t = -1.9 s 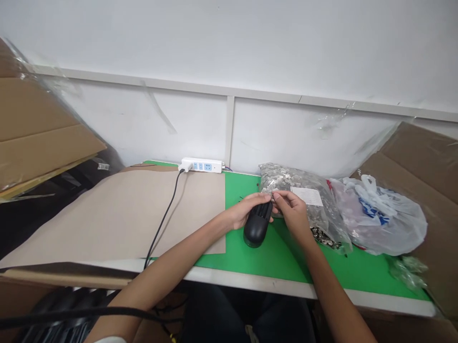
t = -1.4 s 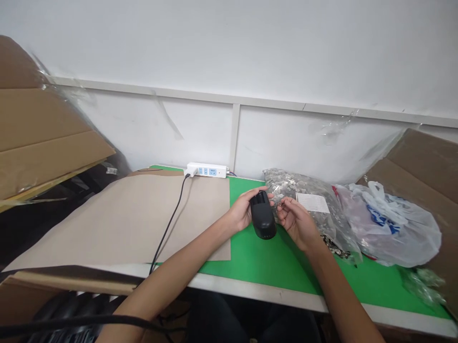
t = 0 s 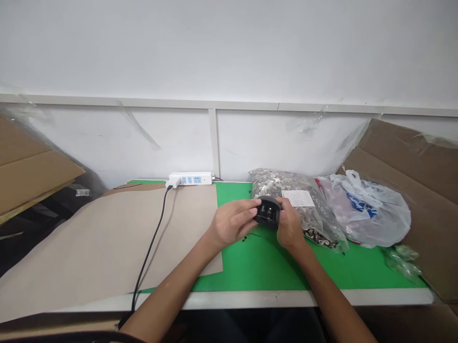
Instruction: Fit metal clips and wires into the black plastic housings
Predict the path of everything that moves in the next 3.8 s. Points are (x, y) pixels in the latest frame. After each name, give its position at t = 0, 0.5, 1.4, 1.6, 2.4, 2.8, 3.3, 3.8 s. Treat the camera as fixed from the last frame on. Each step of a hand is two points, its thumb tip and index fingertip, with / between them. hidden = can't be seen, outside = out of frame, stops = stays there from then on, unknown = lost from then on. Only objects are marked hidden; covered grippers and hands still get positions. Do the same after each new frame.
black plastic housing: (268, 212) (255, 193) (302, 176) (306, 176) (315, 174) (320, 177) stops
left hand: (262, 223)/(249, 212) (250, 205)/(252, 201) (264, 240)/(282, 238) (264, 234)/(282, 227) (259, 222)/(274, 211) (256, 210)/(260, 195) (264, 206)/(258, 188) (260, 203)/(257, 194)
right hand: (279, 209)/(267, 204) (252, 233)/(252, 232) (297, 190)/(299, 186) unknown

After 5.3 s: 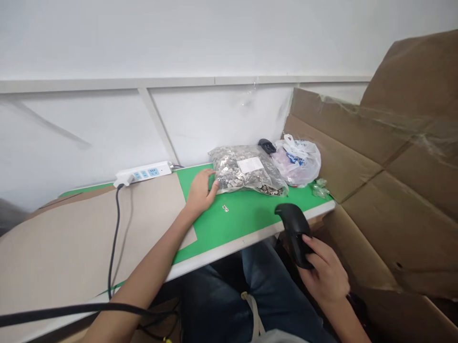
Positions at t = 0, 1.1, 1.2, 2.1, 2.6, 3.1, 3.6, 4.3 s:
black plastic housing: (296, 233) (196, 173) (194, 173) (189, 170) (193, 164) (191, 163) (191, 164) (195, 171)
small metal clip: (225, 208) (225, 208) (225, 208) (203, 174) (207, 172) (205, 176) (207, 177) hidden
left hand: (217, 181)/(216, 174) (199, 173)/(199, 181) (197, 171)/(199, 179) (201, 181)/(197, 171) (206, 179)/(201, 167) (204, 179)/(198, 165) (206, 180)/(200, 166) (201, 179)/(201, 175)
right hand: (299, 252)/(299, 258) (221, 200)/(216, 187) (223, 207)/(218, 202) (198, 170)/(204, 173) (203, 169)/(207, 172) (201, 175)/(205, 176) (201, 175)/(209, 175) (208, 182)/(207, 172)

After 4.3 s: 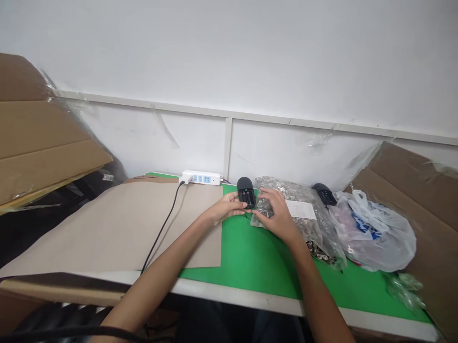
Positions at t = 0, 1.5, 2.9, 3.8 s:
black plastic housing: (246, 192) hidden (233, 192) (265, 218)
right hand: (255, 209)/(257, 199) (242, 214)/(246, 210) (247, 208)/(254, 197) unknown

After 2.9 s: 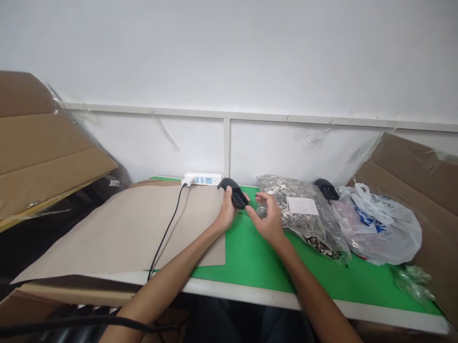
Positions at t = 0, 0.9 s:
black plastic housing: (234, 191) (266, 216)
left hand: (230, 183)/(242, 193) (258, 201)/(277, 220)

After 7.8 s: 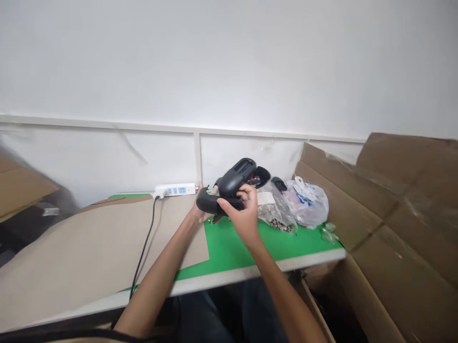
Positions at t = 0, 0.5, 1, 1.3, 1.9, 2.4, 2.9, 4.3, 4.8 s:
bunch of black plastic housings: (230, 189) (193, 201) (197, 201) (199, 204) (191, 205) stops
black plastic housing: hidden hidden hidden hidden (208, 195) (214, 190) (213, 191) (233, 198) (221, 191)
small metal clip: hidden hidden hidden hidden hidden hidden hidden (283, 228) (244, 196)
left hand: (206, 183)/(229, 195) (185, 185)/(193, 199) unknown
right hand: (221, 201)/(237, 191) (201, 196)/(207, 191) (205, 196)/(209, 196) (201, 201)/(206, 199) (215, 190)/(217, 193) (218, 186)/(220, 187) (218, 186)/(222, 188) (285, 230)/(282, 230) (242, 196)/(245, 196)

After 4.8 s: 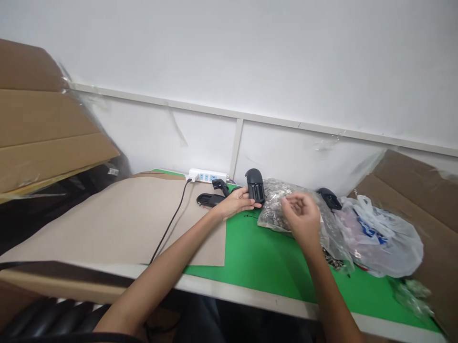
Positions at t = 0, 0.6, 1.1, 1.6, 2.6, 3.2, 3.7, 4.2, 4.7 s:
black plastic housing: (255, 186) (250, 179) (252, 179) (250, 180) (250, 185) (251, 189) (246, 194) (231, 183) (231, 189)
small metal clip: (285, 198) (257, 195) (256, 195) (256, 196) (254, 194) hidden hidden hidden hidden
left hand: (259, 201)/(259, 192) (256, 198)/(255, 187) (256, 201)/(257, 189) (255, 200)/(255, 188) (254, 194)/(253, 192) (247, 194)/(244, 195) (242, 183)/(254, 195) (248, 186)/(246, 186) (254, 195)/(251, 189)
right hand: (282, 198)/(286, 198) (254, 190)/(260, 195) (253, 193)/(259, 194) (254, 193)/(260, 193) (255, 193)/(260, 191) (252, 202)/(251, 198) (246, 206)/(242, 205) (249, 200)/(251, 199) (253, 201)/(251, 198)

